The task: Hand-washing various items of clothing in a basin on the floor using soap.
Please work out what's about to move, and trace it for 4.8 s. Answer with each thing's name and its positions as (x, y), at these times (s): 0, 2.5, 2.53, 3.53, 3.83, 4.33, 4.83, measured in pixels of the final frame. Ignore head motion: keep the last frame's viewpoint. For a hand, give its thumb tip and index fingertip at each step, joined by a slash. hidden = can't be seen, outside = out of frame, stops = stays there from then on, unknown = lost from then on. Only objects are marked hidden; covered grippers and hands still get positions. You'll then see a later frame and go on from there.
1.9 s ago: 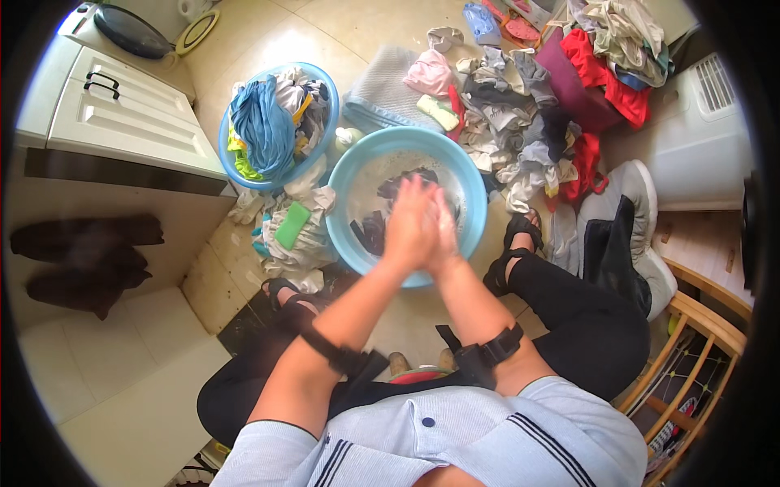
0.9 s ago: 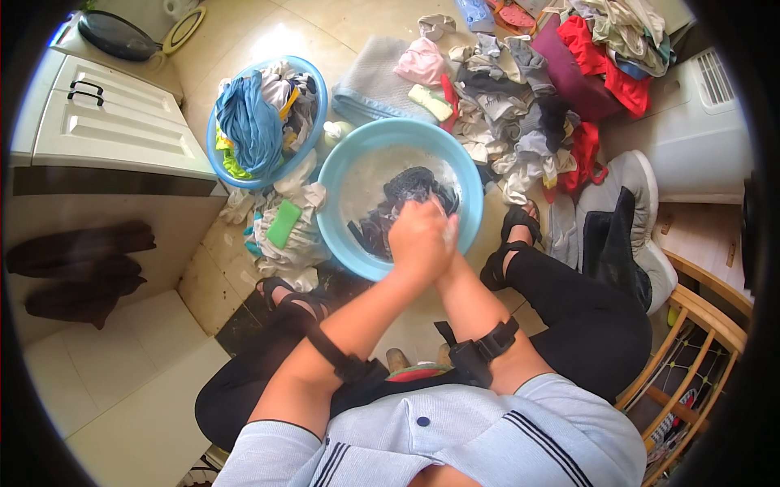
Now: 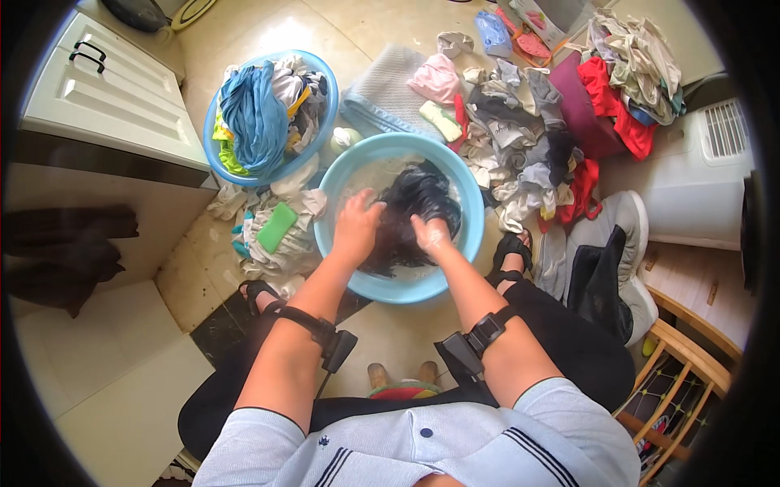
dark navy trousers: (409, 213) (404, 241) (405, 241) (407, 229) (400, 230) (439, 187) (396, 231)
left hand: (380, 221)/(384, 204) (394, 247)/(391, 246) (391, 243)/(389, 242) (405, 255)/(394, 228) (390, 214)/(395, 188) (522, 92)/outside (399, 189)/(402, 190)
right hand: (410, 216)/(424, 214) (421, 246)/(417, 236) (424, 243)/(421, 233) (406, 260)/(390, 232) (416, 245)/(426, 204) (354, 304)/(419, 128) (384, 261)/(424, 180)

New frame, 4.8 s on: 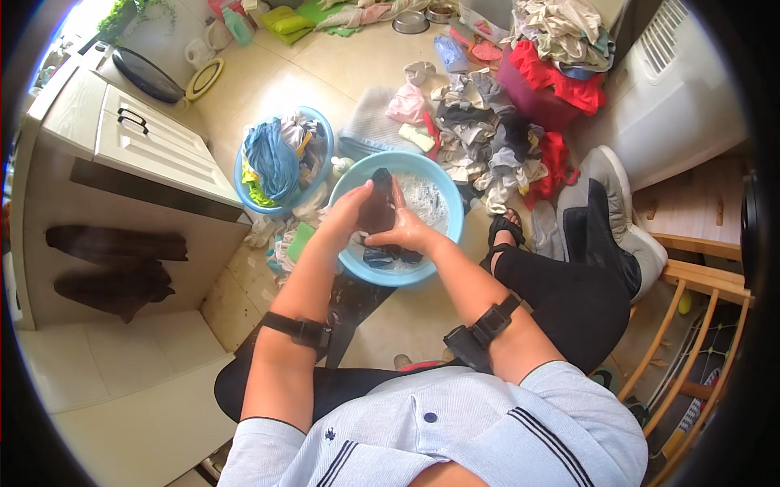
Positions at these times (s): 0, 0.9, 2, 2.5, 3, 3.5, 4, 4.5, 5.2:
dark navy trousers: (379, 215) (369, 214) (382, 225) (373, 223) (368, 217) (373, 200) (362, 181) (330, 149) (310, 126)
left hand: (373, 183)/(380, 188) (400, 187)/(398, 177) (409, 202)/(409, 193) (417, 210)/(420, 198) (405, 190)/(394, 177) (387, 195)/(376, 191) (353, 140)/(347, 135) (254, 9)/(257, 17) unknown
right hand: (370, 236)/(394, 176) (410, 191)/(391, 192) (418, 203)/(401, 200) (419, 203)/(403, 195) (409, 201)/(392, 197) (396, 197)/(383, 188) (337, 206)/(359, 164) (344, 193)/(352, 168) (362, 188)/(366, 170)

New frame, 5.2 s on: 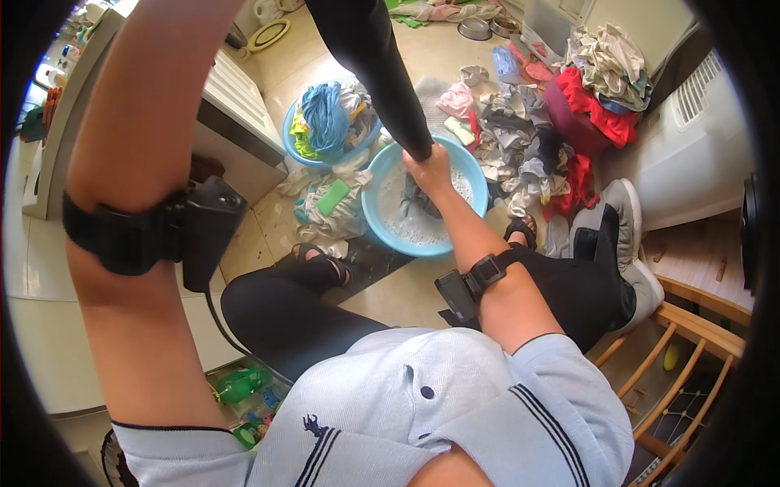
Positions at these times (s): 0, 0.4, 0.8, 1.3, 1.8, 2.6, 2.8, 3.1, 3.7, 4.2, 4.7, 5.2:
dark navy trousers: (388, 83) (400, 83) (415, 125) (419, 107) (412, 109) (414, 115) (405, 101) (397, 92) (399, 107) (419, 113) (432, 163) (430, 187)
right hand: (405, 155)/(412, 141) (429, 134)/(427, 136) (429, 98)/(422, 99) (426, 67)/(411, 73) (423, 54)/(415, 61) (426, 145)/(433, 143) (426, 166)/(433, 166) (423, 175)/(427, 168) (414, 185)/(418, 171) (403, 160)/(419, 83) (414, 147)/(403, 123) (397, 163)/(394, 149)

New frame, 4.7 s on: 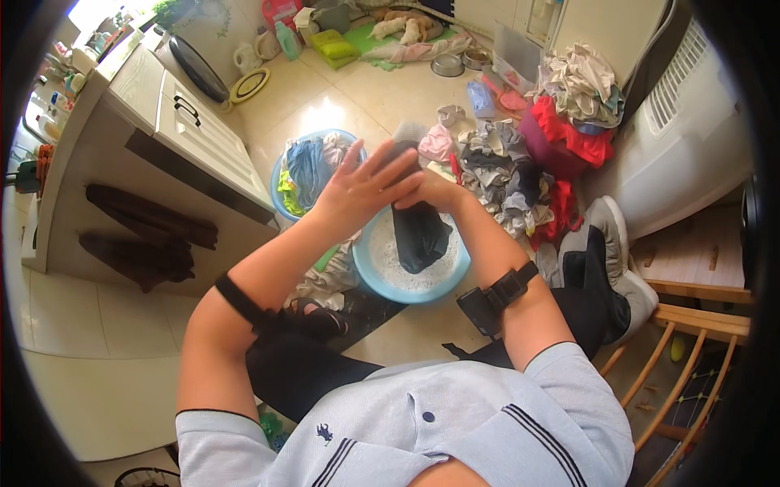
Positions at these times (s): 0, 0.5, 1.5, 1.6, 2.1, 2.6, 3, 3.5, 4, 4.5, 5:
dark navy trousers: (417, 222) (418, 243) (405, 201) (401, 195) (406, 233) (392, 213) (395, 237) (408, 183) (388, 220) (392, 243) (410, 238)
left hand: (377, 190)/(411, 169) (390, 193)/(401, 185) (411, 209)/(412, 214) (408, 196)/(409, 204) (388, 200)/(411, 186) (368, 220)/(367, 213) (397, 225)/(401, 227) (415, 202)/(410, 197) (368, 204)/(374, 199) (389, 229)/(387, 232) (397, 191)/(404, 194)
right hand: (398, 207)/(387, 183) (384, 224)/(381, 209) (402, 197)/(415, 184) (397, 196)/(407, 184) (382, 223)/(375, 212) (391, 228)/(396, 211) (395, 212)/(400, 197) (382, 224)/(375, 213) (383, 242)/(380, 219) (397, 221)/(404, 200) (390, 213)/(397, 193)

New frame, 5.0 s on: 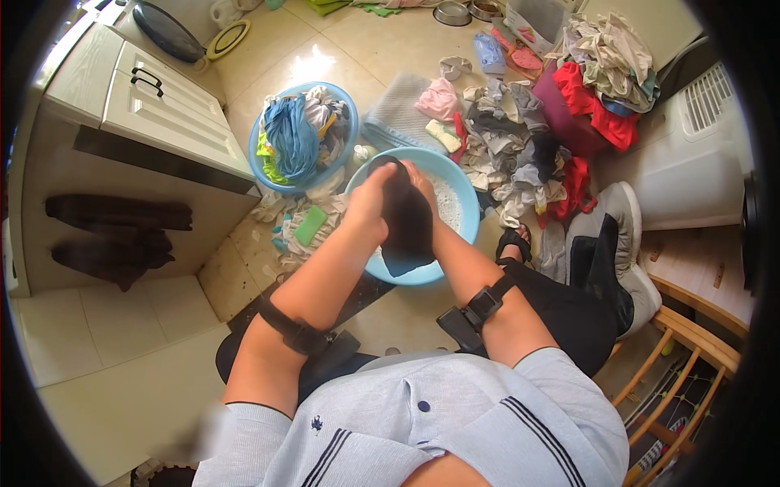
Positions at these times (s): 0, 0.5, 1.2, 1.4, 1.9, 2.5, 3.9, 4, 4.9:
dark navy trousers: (406, 219) (401, 170) (397, 214) (393, 204) (380, 204) (378, 204) (400, 233) (400, 233) (367, 177)
left hand: (391, 166)/(399, 168) (402, 207)/(422, 183) (389, 186)/(395, 172) (390, 179)/(393, 167) (381, 221)/(359, 205) (384, 212)/(360, 214) (406, 226)/(411, 231) (406, 225)/(410, 231) (361, 217)/(350, 199)
right hand: (382, 186)/(390, 163) (384, 191)/(382, 167) (390, 213)/(379, 193) (397, 218)/(384, 196) (401, 207)/(397, 178) (394, 216)/(390, 172) (400, 208)/(406, 190) (401, 208)/(407, 191) (376, 197)/(389, 169)

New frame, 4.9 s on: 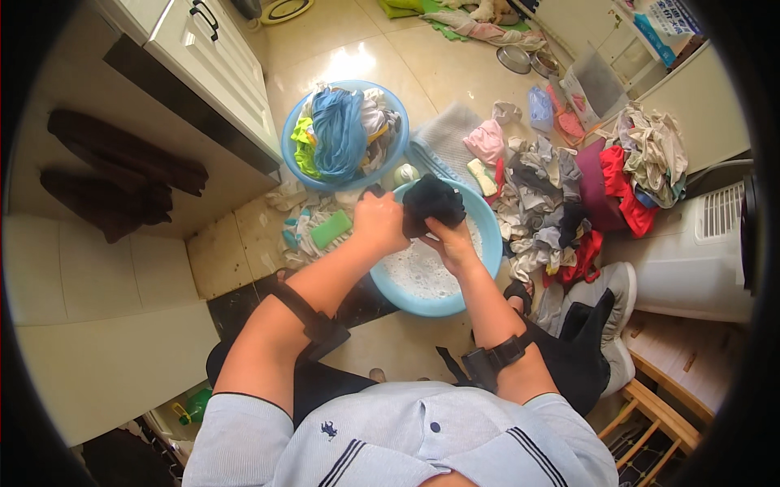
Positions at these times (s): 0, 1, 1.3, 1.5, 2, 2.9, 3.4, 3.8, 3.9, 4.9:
dark navy trousers: (429, 205) (356, 124) (343, 126) (337, 135) (336, 128) (340, 133) stops
green soap bar: (330, 229) (330, 229) (330, 229) (330, 229) (330, 229) (337, 221) (404, 246) (331, 244) (328, 243) (326, 217)
light grey garment: (351, 233) (351, 233) (351, 233) (351, 233) (351, 233) (355, 235) (366, 212) (437, 251) (449, 255) (430, 250)
left hand: (400, 240)/(393, 218) (335, 119)/(333, 94) (302, 126)/(291, 116) (311, 165)/(296, 159) (364, 147)/(341, 118) (338, 237)/(326, 223) (390, 264)/(397, 236) (354, 229)/(351, 222) (349, 229)/(345, 226) (327, 231)/(317, 217)
right hand: (424, 225)/(439, 200) (428, 208)/(425, 202) (451, 218)/(449, 216) (451, 224)/(451, 222) (450, 230)/(448, 227) (438, 239)/(437, 237) (390, 225)/(373, 226) (471, 240)/(462, 222) (479, 238)/(471, 222) (468, 248)/(462, 232)

